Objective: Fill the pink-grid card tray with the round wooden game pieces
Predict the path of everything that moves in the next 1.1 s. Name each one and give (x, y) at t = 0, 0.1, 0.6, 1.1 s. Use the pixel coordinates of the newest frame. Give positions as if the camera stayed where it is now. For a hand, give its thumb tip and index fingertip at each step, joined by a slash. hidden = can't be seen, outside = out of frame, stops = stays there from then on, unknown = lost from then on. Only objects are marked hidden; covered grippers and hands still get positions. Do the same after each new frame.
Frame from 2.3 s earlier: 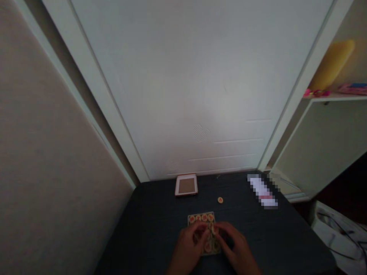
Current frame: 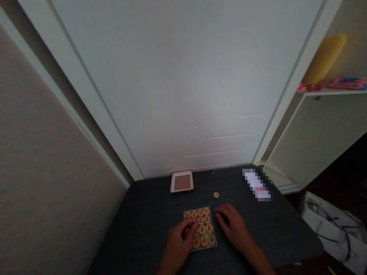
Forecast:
round wooden game piece: (216, 195) (216, 195) (215, 197) (208, 224)
left hand: (198, 224)/(199, 225) (198, 224)/(200, 225) (198, 220)/(200, 222) (208, 222)/(208, 222)
right hand: (219, 215)/(215, 212) (219, 208)/(216, 202) (215, 199)/(214, 196) (209, 231)/(205, 222)

